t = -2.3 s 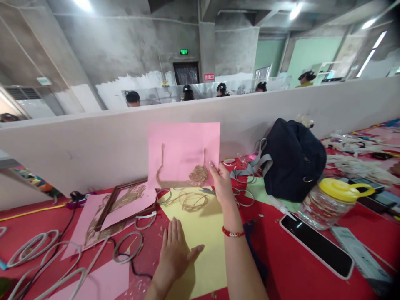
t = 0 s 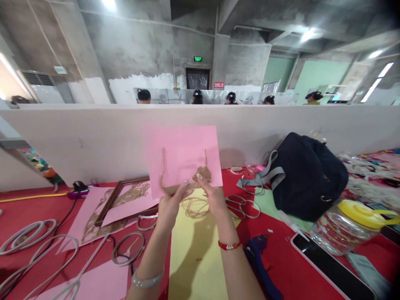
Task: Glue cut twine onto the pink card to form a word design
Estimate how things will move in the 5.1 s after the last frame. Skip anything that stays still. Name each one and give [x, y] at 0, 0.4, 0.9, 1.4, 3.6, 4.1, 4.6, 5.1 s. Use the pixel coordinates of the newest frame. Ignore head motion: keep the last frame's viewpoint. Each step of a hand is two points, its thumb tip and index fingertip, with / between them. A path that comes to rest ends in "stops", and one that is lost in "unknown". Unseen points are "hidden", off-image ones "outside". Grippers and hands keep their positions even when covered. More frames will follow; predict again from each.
pink card with twine design: [185, 160] [186, 161] [186, 163] [191, 163] [200, 209] [205, 260] [211, 259] [211, 259]
blue hot glue gun: [258, 252] [258, 252] [258, 252] [258, 252] [258, 252] [258, 252] [261, 254] [265, 248]
left hand: [188, 182]/[186, 181] [190, 183]/[188, 183] [190, 183]/[188, 182] [183, 181]/[181, 179] [179, 235]/[171, 236] [182, 243]/[178, 245] [179, 246]/[181, 241] [205, 279]/[190, 231]
right hand: [198, 174]/[202, 163] [199, 173]/[201, 165] [199, 175]/[202, 167] [203, 174]/[204, 168] [221, 215]/[226, 221] [246, 256]/[252, 259] [270, 272]/[267, 256] [281, 264]/[276, 251]

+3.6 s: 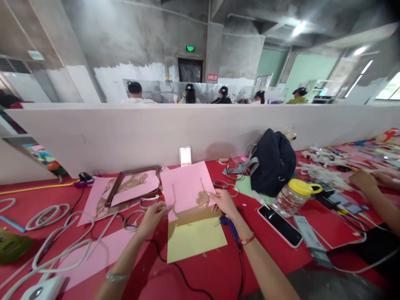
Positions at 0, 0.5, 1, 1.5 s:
pink card with twine design: [189, 189] [193, 224] [197, 223] [197, 223]
blue hot glue gun: [227, 223] [227, 223] [233, 220] [237, 216]
left hand: [173, 207]/[168, 210] [175, 214]/[172, 217] [174, 216]/[175, 214] [193, 239]/[182, 209]
right hand: [205, 193]/[209, 198] [221, 219]/[227, 223] [238, 229]/[238, 221] [246, 224]/[245, 218]

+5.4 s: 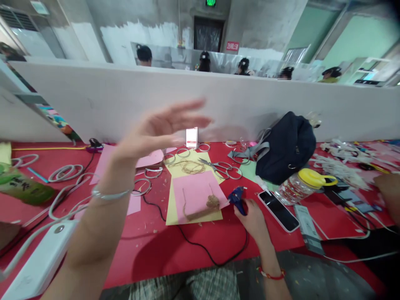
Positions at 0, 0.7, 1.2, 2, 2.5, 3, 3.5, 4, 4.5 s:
metal scissors: [221, 168] [221, 168] [221, 168] [219, 166] [218, 151] [200, 171] [198, 169] [197, 174] [200, 173]
loose coil of jute twine: [193, 167] [193, 167] [196, 160] [200, 161] [200, 162] [204, 163] stops
left hand: [182, 142]/[186, 134] [191, 144]/[191, 147] [173, 143]/[173, 147] [173, 138]/[175, 132] [178, 133]/[173, 132] [183, 139]/[172, 137] [181, 145]/[178, 143] unknown
right hand: [236, 205]/[238, 201] [201, 160]/[203, 145] [204, 144]/[200, 145] [218, 170]/[218, 167] [212, 146]/[205, 161] [199, 160]/[188, 177] [193, 160]/[191, 176] [193, 166]/[191, 180] [201, 164]/[189, 175]

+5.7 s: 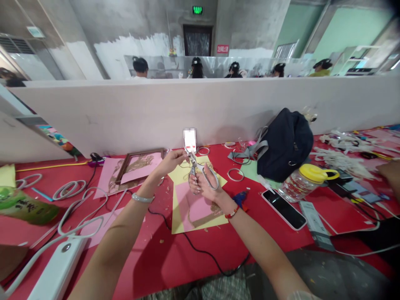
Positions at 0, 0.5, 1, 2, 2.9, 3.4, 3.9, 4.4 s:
blue hot glue gun: [240, 199] [240, 199] [240, 199] [237, 201] [228, 205] [222, 208] [211, 212] [210, 215]
metal scissors: hidden [199, 168] [211, 164] [224, 169] stops
loose coil of jute twine: [191, 172] [191, 171] [200, 170] stops
short piece of twine: hidden hidden [166, 131] [194, 197] [182, 187] stops
left hand: [190, 156]/[187, 163] [192, 155]/[188, 161] [165, 126]/[164, 133] [195, 196]/[193, 198] [182, 190]/[180, 195] stops

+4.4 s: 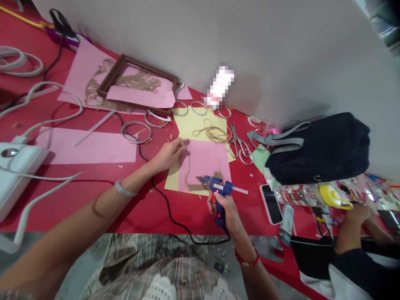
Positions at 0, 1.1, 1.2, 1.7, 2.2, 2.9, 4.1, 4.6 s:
blue hot glue gun: [217, 191] [207, 185] [207, 185] [206, 186] [207, 188] [207, 191] [206, 183] [207, 183]
right hand: [213, 192]/[210, 203] [202, 187]/[205, 202] [202, 187]/[206, 202] [202, 188]/[206, 203] [202, 192]/[207, 206] [204, 195]/[208, 210] [201, 184]/[204, 197] [201, 186]/[203, 199]

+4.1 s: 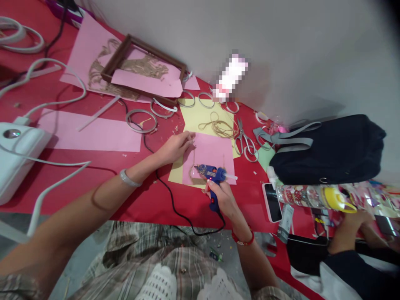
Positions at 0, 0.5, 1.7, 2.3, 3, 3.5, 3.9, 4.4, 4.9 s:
blue hot glue gun: [212, 178] [212, 178] [214, 186] [227, 207] [158, 155] [162, 150] stops
short piece of twine: [194, 137] [193, 137] [194, 138] [194, 138] [184, 141] [203, 169] [196, 171] [194, 169] [193, 168]
left hand: [193, 142]/[189, 145] [193, 142]/[189, 146] [193, 143]/[189, 146] [192, 143]/[190, 146] [187, 133]/[181, 137] [206, 175]/[200, 163] [191, 190]/[196, 183] [193, 189]/[195, 179] [197, 191]/[198, 174]
right hand: [205, 179]/[207, 192] [205, 180]/[207, 194] [208, 189]/[212, 206] [220, 212]/[212, 214] [159, 165]/[171, 154] [204, 167]/[204, 168] [197, 161]/[200, 163] [192, 161]/[195, 163] [192, 161]/[193, 162]

